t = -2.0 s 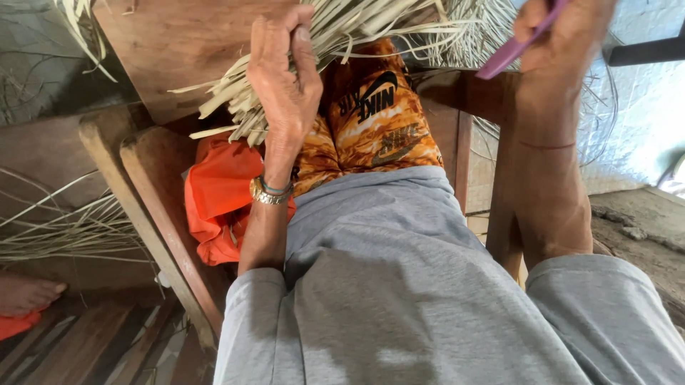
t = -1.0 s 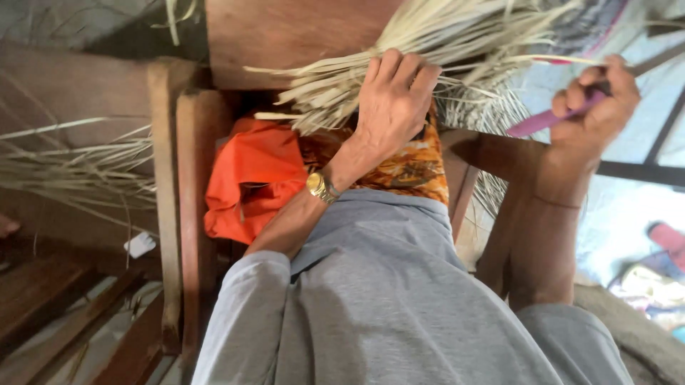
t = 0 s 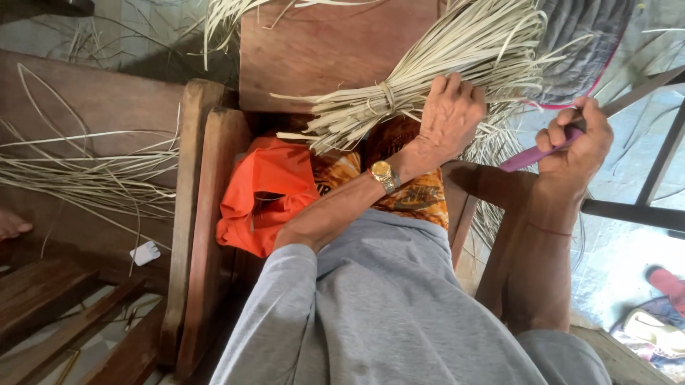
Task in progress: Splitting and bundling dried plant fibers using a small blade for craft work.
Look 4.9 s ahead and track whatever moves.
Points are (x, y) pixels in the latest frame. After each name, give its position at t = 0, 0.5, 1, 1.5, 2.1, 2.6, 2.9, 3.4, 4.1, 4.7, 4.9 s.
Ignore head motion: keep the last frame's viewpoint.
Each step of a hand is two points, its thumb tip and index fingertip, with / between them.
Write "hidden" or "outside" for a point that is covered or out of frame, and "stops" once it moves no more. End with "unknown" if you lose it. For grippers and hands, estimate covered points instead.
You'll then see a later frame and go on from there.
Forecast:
knife with purple handle: (591, 120) (542, 108) (517, 114) (538, 114) (550, 121) (602, 144) (637, 140) outside (544, 76) (526, 114) (551, 101)
tied bundle of dried fibers: (430, 75) (430, 75) (430, 75) (430, 75) (430, 75) (399, 71) (391, 64) (381, 57) (405, 68) stops
few loose dried fiber strips: hidden hidden hidden hidden (511, 99) (520, 109) (540, 103) (589, 81) (404, 50) (477, 68) (468, 91)
left hand: (470, 99)/(469, 97) (477, 104)/(484, 108) (480, 114)/(487, 113) (476, 103)/(488, 102) (463, 111)/(458, 123) (394, 76)/(393, 82) (375, 64)/(374, 74) (347, 46)/(347, 57) (428, 84)/(436, 78) (471, 95)/(470, 107) (471, 95)/(450, 120)
right hand: (590, 100)/(577, 102) (523, 98)/(508, 110) (498, 111)/(497, 122) (515, 104)/(512, 114) (544, 104)/(530, 111) (615, 120)/(604, 126) (651, 116)/(638, 121) outside (518, 74)/(497, 72) (487, 101)/(472, 97) (516, 98)/(503, 88)

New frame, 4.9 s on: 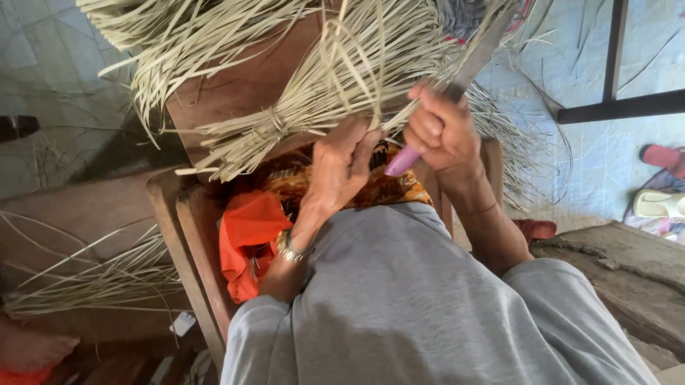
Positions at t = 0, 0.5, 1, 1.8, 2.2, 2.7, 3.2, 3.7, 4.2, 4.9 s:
knife with purple handle: (454, 92) (498, 66) (619, 69) (482, 111) (474, 127) (506, 122) (644, 51) (484, 79) (451, 113) (391, 125)
few loose dried fiber strips: (377, 115) (259, 181) (290, 165) (433, 115) (430, 113) (441, 136) (348, 87) (339, 85) (363, 90) (388, 106)
left hand: (375, 129)/(368, 152) (259, 186)/(269, 190) (287, 173)/(294, 162) (401, 142)/(416, 132) (403, 141)/(413, 137) (411, 154)/(412, 158) (305, 113)/(311, 118) (331, 121)/(337, 128) (351, 129)/(356, 128) (362, 138)/(367, 136)
right hand: (424, 98)/(409, 95) (490, 43)/(477, 44) (625, 51)/(600, 61) (453, 107)/(443, 93) (450, 134)/(439, 110) (468, 116)/(467, 118) (650, 56)/(641, 68) (461, 82)/(480, 40) (429, 116)/(440, 116) (371, 135)/(396, 133)

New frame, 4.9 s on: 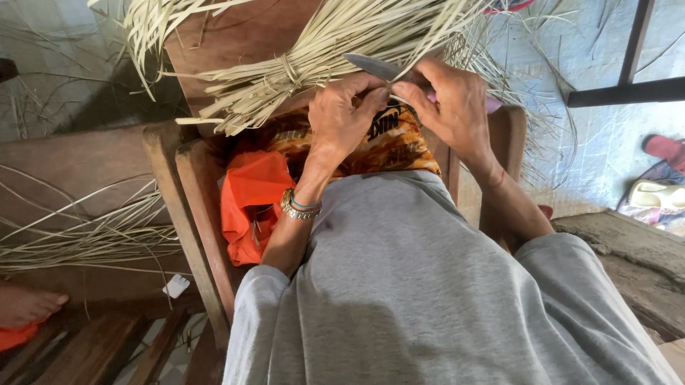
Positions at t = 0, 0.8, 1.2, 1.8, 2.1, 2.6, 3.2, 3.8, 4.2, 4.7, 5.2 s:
knife with purple handle: (415, 79) (418, 95) (452, 86) (574, 32) (583, 25) (442, 26) (493, 35) (632, 45) (485, 15) (476, 17) (424, 80)
few loose dried fiber strips: (415, 56) (416, 60) (404, 84) (316, 46) (217, 11) (399, 9) hidden hidden (438, 2) (424, 1) hidden
left hand: (384, 91)/(389, 89) (408, 103)/(418, 115) (368, 103)/(360, 123) (267, 72)/(274, 87) (211, 35)/(225, 44) (425, 27)/(431, 18) outside outside (466, 17)/(463, 20) (449, 10)/(445, 13) (441, 1)/outside
right hand: (393, 88)/(420, 90) (412, 94)/(420, 119) (453, 72)/(443, 90) outside/(570, 12) outside/(594, 15) (441, 13)/(429, 32) (501, 14)/(479, 53) (678, 6)/(633, 40) (486, 7)/(474, 27) (460, 7)/(466, 42) (415, 85)/(413, 98)

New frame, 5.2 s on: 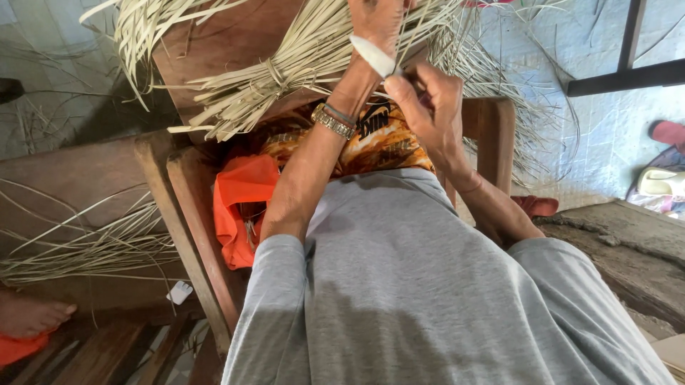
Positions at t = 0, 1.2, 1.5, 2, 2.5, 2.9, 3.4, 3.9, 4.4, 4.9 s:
knife with purple handle: (405, 79) (538, 47) (464, 48) (459, 48) (436, 40) (432, 60) (508, 26) (605, 11) (471, 26) (468, 24)
few loose dried fiber strips: hidden (406, 3) (419, 12) (417, 8) (436, 10) (444, 19) (346, 49) outside (444, 1) (436, 5)
left hand: (420, 1)/outside (394, 19)/(416, 21) (405, 39)/(420, 51) (407, 34)/(421, 48) (421, 47)/(421, 69) (411, 67)/(406, 88) (313, 70)/(315, 71) (216, 57)/(218, 64) (444, 40)/(453, 11) (438, 31)/(427, 43)
right hand: (395, 84)/(396, 98) (536, 36)/(519, 72) (461, 48)/(457, 67) (455, 43)/(450, 70) (424, 46)/(437, 61) (430, 58)/(443, 91) (511, 7)/(497, 44) (599, 14)/(609, 6) (469, 30)/(473, 60) (469, 27)/(468, 66)

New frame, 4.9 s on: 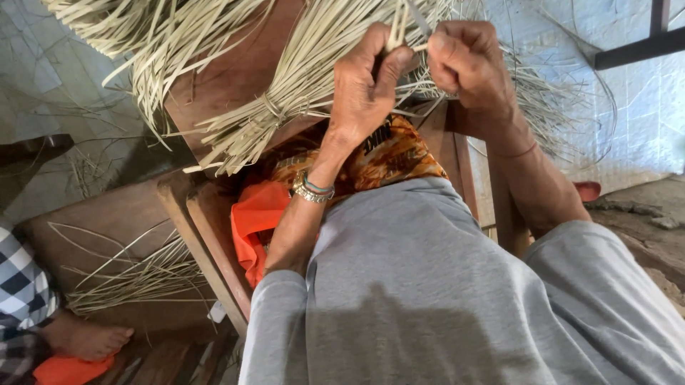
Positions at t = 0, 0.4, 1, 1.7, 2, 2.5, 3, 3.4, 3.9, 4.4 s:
knife with purple handle: (433, 38) (560, 30) (465, 31) (413, 55) (395, 92) (387, 225) (471, 30) (435, 29) (427, 32) (407, 47)
few loose dried fiber strips: (397, 27) (323, 28) (408, 21) (374, 8) (359, 5) (365, 8) (372, 11) (412, 29) (414, 36) (411, 41)
left hand: (404, 50)/(394, 64) (332, 54)/(331, 63) (423, 51)/(424, 23) (396, 28)/(398, 24) (381, 3)/(383, 20) outside (375, 22)/(398, 21) (404, 60)/(422, 71) (402, 70)/(418, 86) (398, 69)/(410, 88)
right hand: (434, 42)/(442, 78) (556, 4)/(560, 25) (462, 36)/(470, 59) (401, 65)/(416, 80) (387, 101)/(399, 113) (378, 244)/(393, 239) (452, 25)/(484, 51) (437, 11)/(448, 55) (440, 15)/(435, 74) (405, 47)/(400, 68)

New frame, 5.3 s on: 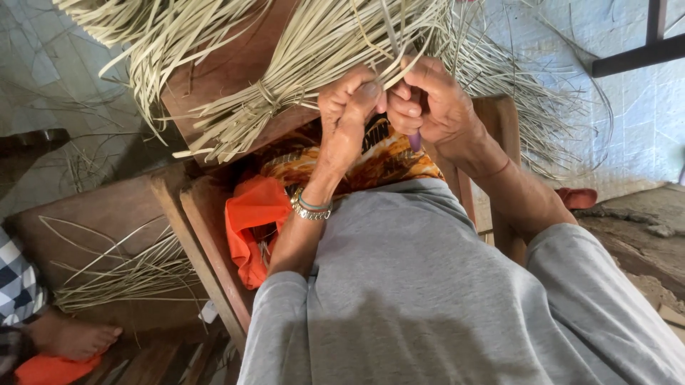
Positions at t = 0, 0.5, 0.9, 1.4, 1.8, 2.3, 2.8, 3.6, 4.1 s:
knife with purple handle: (402, 66) (399, 49) (428, 35) (476, 19) (407, 55) (406, 54) (482, 58) (438, 36) (425, 49)
few loose dried fiber strips: (394, 66) (284, 89) (167, 62) (406, 4) (359, 40) (356, 36) (304, 20) (391, 29) (371, 25)
left hand: (375, 84)/(380, 106) (268, 119)/(268, 142) (173, 150)/(177, 172) (152, 109)/(174, 108) (395, 64)/(399, 61) (366, 63)/(369, 60) (315, 26)/(317, 36) (421, 50)/(429, 37) (405, 48)/(398, 52)
right hand: (401, 67)/(406, 98) (402, 37)/(404, 77) (433, 24)/(430, 63) (487, 1)/(470, 43) (399, 55)/(415, 90) (402, 59)/(415, 91) (483, 63)/(483, 100) (436, 45)/(436, 62) (417, 61)/(429, 74)

